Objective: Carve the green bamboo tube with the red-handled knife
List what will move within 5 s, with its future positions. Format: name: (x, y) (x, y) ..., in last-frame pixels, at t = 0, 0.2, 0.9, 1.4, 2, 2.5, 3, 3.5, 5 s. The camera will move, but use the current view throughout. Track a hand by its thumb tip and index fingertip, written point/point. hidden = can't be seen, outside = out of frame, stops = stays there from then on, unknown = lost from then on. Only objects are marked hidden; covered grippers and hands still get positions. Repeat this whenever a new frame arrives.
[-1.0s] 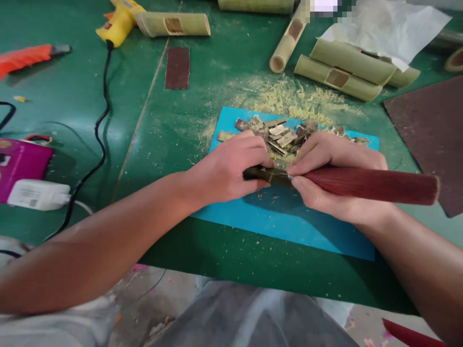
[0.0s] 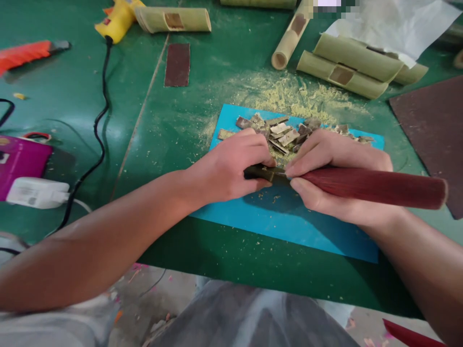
red-handled carving knife: (363, 185) (366, 187) (363, 180) (366, 177) (362, 175) (375, 183) (362, 176) (379, 180) (371, 175)
right hand: (255, 180)/(259, 185) (260, 180)/(264, 187) (260, 177)/(262, 181) (261, 178)/(262, 180) (258, 177)/(261, 178) (264, 179)/(268, 185) (257, 176)/(259, 177) (269, 175)/(280, 189) (262, 173)/(265, 176)

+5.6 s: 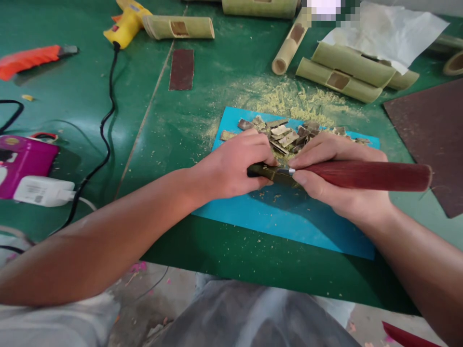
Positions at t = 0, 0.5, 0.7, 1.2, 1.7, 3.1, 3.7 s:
red-handled carving knife: (358, 174) (374, 179) (383, 174) (357, 174) (379, 182) (357, 176) (391, 173)
right hand: (257, 172)/(261, 175) (274, 167)/(277, 182) (272, 167)/(275, 173) (255, 174)/(256, 177) (275, 168)/(277, 181) (257, 175)/(264, 187) (284, 165)/(288, 181)

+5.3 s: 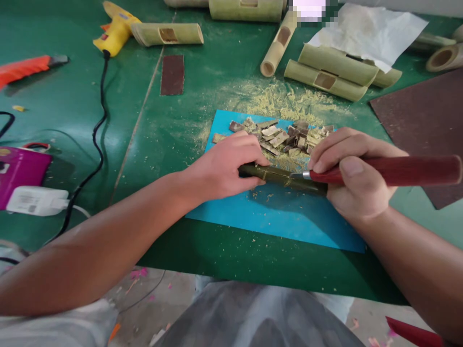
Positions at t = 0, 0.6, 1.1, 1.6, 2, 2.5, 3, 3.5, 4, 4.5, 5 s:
red-handled carving knife: (378, 172) (386, 179) (350, 191) (318, 159) (260, 163) (245, 185) (237, 189) (238, 191) (221, 193) (236, 194) (220, 190)
dark green bamboo tube: (282, 178) (286, 179) (296, 182) (305, 184) (292, 183) (288, 186) (285, 183) (287, 184) (284, 185) (289, 186) (283, 185)
left hand: (229, 178)/(230, 172) (235, 186)/(233, 167) (325, 209)/(308, 170) (281, 177)/(258, 171) (243, 179)/(247, 173) (235, 189)/(247, 179) (236, 188)/(253, 187) (253, 195)/(255, 187) (241, 188)/(249, 191) (248, 191)/(260, 192) (240, 184)/(248, 190)
right hand: (307, 158)/(276, 176) (288, 167)/(276, 183) (261, 179)/(284, 188) (255, 183)/(253, 181) (255, 189)/(264, 189) (261, 189)/(259, 183) (259, 188)/(250, 182) (254, 190)/(254, 186) stops

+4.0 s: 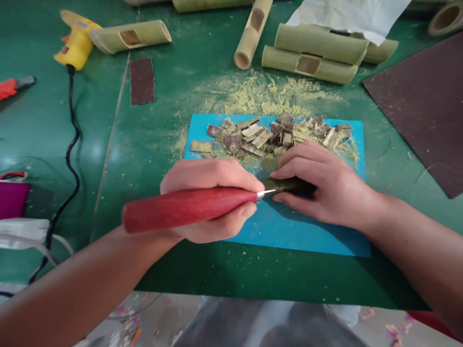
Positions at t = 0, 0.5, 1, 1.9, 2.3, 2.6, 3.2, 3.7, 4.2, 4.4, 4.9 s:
red-handled carving knife: (199, 206) (217, 205) (199, 203) (204, 203) (220, 205) (220, 201) (223, 205) (192, 200) (191, 210) (196, 186) (209, 157)
left hand: (223, 197)/(231, 201) (232, 199)/(244, 200) (221, 193)/(230, 199) (225, 195)/(231, 199) (236, 208)/(245, 202) (234, 205)/(244, 201) (234, 200)/(240, 201) (215, 191)/(221, 199) (215, 197)/(221, 209) (219, 189)/(218, 200) (222, 178)/(215, 186)

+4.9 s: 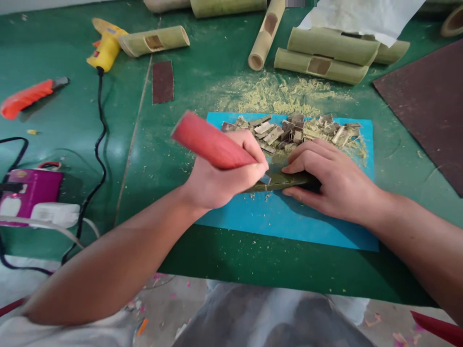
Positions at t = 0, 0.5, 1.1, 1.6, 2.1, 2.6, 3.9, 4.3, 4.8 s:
red-handled carving knife: (223, 151) (214, 183) (230, 160) (318, 73) (277, 141) (242, 152) (246, 132) (246, 138) (246, 139)
dark green bamboo tube: (277, 181) (275, 176) (283, 173) (288, 159) (299, 163) (288, 172) (276, 176) stops
left hand: (234, 171)/(227, 178) (230, 176)/(230, 184) (237, 160)/(233, 169) (300, 70)/(261, 123) (268, 141)/(244, 149) (248, 148)/(235, 156) (250, 142)/(223, 165) (257, 131)/(234, 157) (260, 135)/(231, 158)
right hand: (250, 188)/(252, 182) (249, 184)/(248, 178) (251, 180)/(250, 174) (252, 174)/(254, 171) (251, 175)/(256, 171) (254, 183)/(253, 175) (242, 185)/(247, 186) stops

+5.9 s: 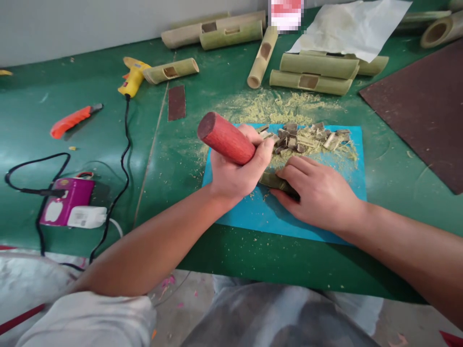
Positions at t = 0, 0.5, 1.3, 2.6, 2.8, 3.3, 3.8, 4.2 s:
red-handled carving knife: (231, 143) (234, 145) (236, 144) (223, 154) (223, 157) (221, 155) (225, 159) (226, 158)
left hand: (250, 140)/(230, 161) (242, 143)/(224, 170) (248, 142)/(231, 162) (232, 148)/(228, 161) (231, 149)/(227, 163) (232, 149)/(226, 163) (235, 155)/(228, 167) (235, 150)/(226, 164)

